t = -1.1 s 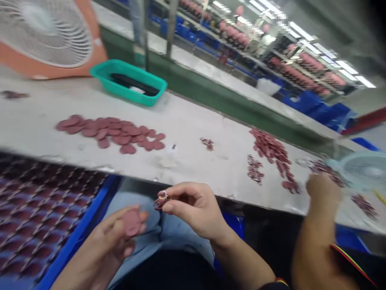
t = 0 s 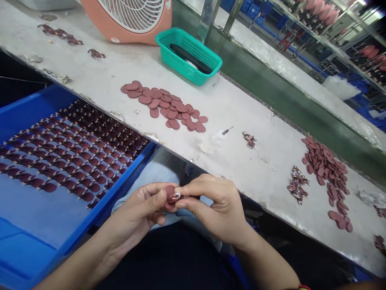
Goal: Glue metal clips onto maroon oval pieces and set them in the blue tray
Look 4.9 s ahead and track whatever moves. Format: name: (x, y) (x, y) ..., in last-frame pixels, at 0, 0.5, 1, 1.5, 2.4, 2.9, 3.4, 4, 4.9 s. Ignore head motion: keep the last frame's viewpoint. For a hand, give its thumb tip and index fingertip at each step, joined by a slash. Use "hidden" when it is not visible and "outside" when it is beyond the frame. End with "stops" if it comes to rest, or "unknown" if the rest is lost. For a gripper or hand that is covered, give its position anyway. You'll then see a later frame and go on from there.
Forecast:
maroon oval piece: (171, 197) (166, 197) (165, 215) (164, 201) (161, 196) (163, 173) (105, 172) (45, 198) hidden
metal clip: (176, 197) (170, 205) (170, 242) (168, 213) (166, 195) (162, 182) (98, 179) (34, 195) hidden
left hand: (171, 188)/(177, 190) (170, 193)/(175, 193) (170, 224)/(175, 205) (169, 199)/(174, 195) (160, 190)/(168, 187) (151, 181)/(156, 177) (112, 176)/(111, 180) (51, 199)/(45, 194) (193, 144)/(196, 126)
right hand: (176, 203)/(173, 197) (172, 209)/(171, 207) (179, 238)/(173, 235) (171, 215)/(169, 210) (172, 203)/(169, 186) (169, 185)/(164, 179) (130, 201)/(123, 193) (162, 197)/(154, 194) (209, 149)/(214, 145)

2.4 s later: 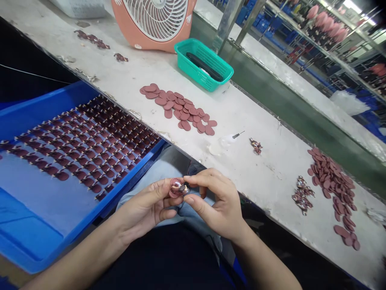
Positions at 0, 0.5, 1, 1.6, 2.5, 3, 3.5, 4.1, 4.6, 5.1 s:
translucent glue bottle: (224, 144) (224, 144) (224, 144) (224, 144) (227, 149) (228, 166) (204, 169) (211, 184) (232, 209) (224, 204)
maroon oval piece: (175, 188) (178, 168) (125, 164) (63, 185) hidden hidden (72, 181) stops
metal clip: (180, 188) (176, 177) (118, 169) (53, 180) hidden hidden (65, 177) stops
maroon oval piece: hidden hidden hidden hidden hidden (188, 161) (181, 181) (148, 174) (164, 186) (165, 187)
left hand: (174, 183)/(179, 182) (165, 174)/(167, 173) (128, 168)/(126, 172) (66, 186)/(61, 181) (203, 145)/(207, 128) (188, 158)/(189, 156) (185, 195)/(175, 169) (146, 172)/(160, 166) (165, 187)/(170, 173) (167, 190)/(169, 176)
right hand: (185, 196)/(184, 179) (181, 180)/(178, 174) (144, 192)/(140, 184) (171, 192)/(165, 189) (219, 151)/(223, 147) (212, 168)/(213, 164) (185, 174)/(193, 167) (204, 190)/(213, 173) (241, 226)/(228, 191) (231, 214)/(221, 188)

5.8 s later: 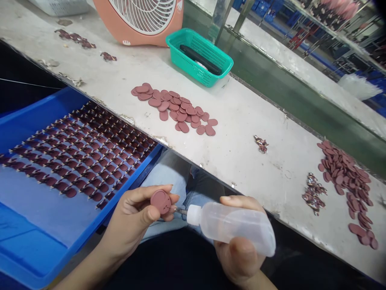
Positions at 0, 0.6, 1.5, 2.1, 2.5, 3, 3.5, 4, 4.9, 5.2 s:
translucent glue bottle: (234, 226) (234, 218) (234, 149) (233, 152) stops
maroon oval piece: (161, 202) (161, 203) hidden hidden hidden (191, 208) (187, 206) (185, 206) (180, 202) (175, 200)
metal clip: hidden hidden hidden hidden (288, 187) (208, 208) (197, 214) (191, 217) (185, 213) (178, 210)
right hand: (242, 240)/(227, 202) (245, 228)/(229, 197) (225, 157)/(231, 142) (256, 135)/(256, 135) (264, 181)/(247, 174) (206, 218)/(202, 207) (201, 222)/(192, 212) (197, 222)/(187, 214) (189, 215)/(182, 207) (183, 214)/(176, 210)

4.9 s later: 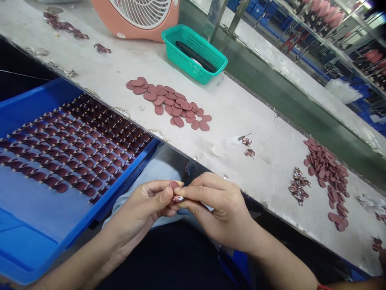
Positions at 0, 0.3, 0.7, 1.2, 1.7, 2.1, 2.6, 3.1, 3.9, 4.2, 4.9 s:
translucent glue bottle: (226, 146) (226, 146) (226, 146) (226, 146) (226, 146) (226, 146) (226, 146) (217, 162) (206, 165) (197, 180) (230, 210)
maroon oval piece: (174, 190) (169, 189) (158, 189) (129, 171) (54, 190) (65, 198) (71, 194) stops
metal clip: (178, 198) (171, 196) (158, 195) (105, 182) (33, 193) (51, 196) (57, 192) (69, 185) stops
maroon oval piece: hidden hidden hidden hidden hidden hidden hidden (179, 145) (182, 174) (161, 174) (162, 180)
left hand: (179, 186)/(184, 189) (171, 187)/(174, 198) (157, 185)/(171, 185) (129, 185)/(124, 183) (60, 189)/(52, 194) (66, 192)/(64, 194) (159, 142)/(160, 125) (172, 154)/(182, 148) (185, 187)/(184, 163) (166, 177)/(166, 164) (164, 183)/(167, 169)
right hand: (182, 201)/(175, 194) (177, 200)/(170, 196) (168, 202)/(161, 188) (131, 188)/(126, 179) (148, 200)/(142, 193) (166, 192)/(158, 187) (214, 151)/(239, 139) (205, 160)/(210, 153) (186, 170)/(191, 159) (197, 175)/(194, 166) (216, 234)/(221, 190)

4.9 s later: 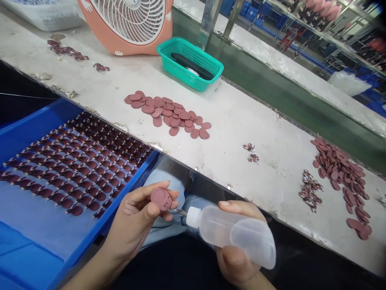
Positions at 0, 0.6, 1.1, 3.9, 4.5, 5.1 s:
translucent glue bottle: (234, 232) (226, 230) (228, 228) (223, 155) stops
maroon oval piece: (161, 199) (161, 201) (160, 201) hidden (180, 218) (178, 215)
metal clip: hidden hidden hidden (242, 182) (189, 215) (182, 222)
right hand: (219, 263)/(223, 208) (219, 244)/(218, 205) (217, 250)/(220, 203) (243, 180)/(236, 172) (189, 228)/(187, 216) (186, 229)/(181, 224)

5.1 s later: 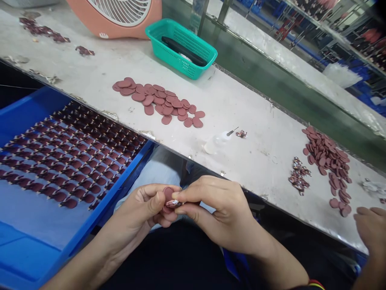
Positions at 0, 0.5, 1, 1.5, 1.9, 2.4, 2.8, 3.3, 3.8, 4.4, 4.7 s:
maroon oval piece: (169, 197) (166, 200) (162, 196) (160, 202) (158, 197) (148, 192) (145, 193) (134, 172) (66, 202) (79, 213) (78, 210)
metal clip: (173, 203) (169, 210) (166, 203) (165, 209) (162, 204) (154, 190) (150, 190) (128, 181) (52, 201) (70, 214) (68, 210)
left hand: (170, 193)/(180, 195) (166, 196)/(177, 197) (167, 195)/(173, 192) (167, 203)/(172, 195) (163, 197)/(168, 191) (146, 188)/(155, 188) (140, 183)/(154, 190) (135, 188)/(127, 186) (70, 197)/(69, 197) (72, 208)/(73, 211) (69, 209)/(72, 212)
right hand: (177, 209)/(172, 204) (172, 213)/(166, 210) (169, 208)/(161, 209) (169, 213)/(161, 214) (166, 209)/(159, 211) (163, 201)/(155, 184) (156, 197)/(144, 184) (136, 188)/(131, 179) (131, 227)/(116, 223) (165, 205)/(156, 202) (178, 193)/(170, 189)

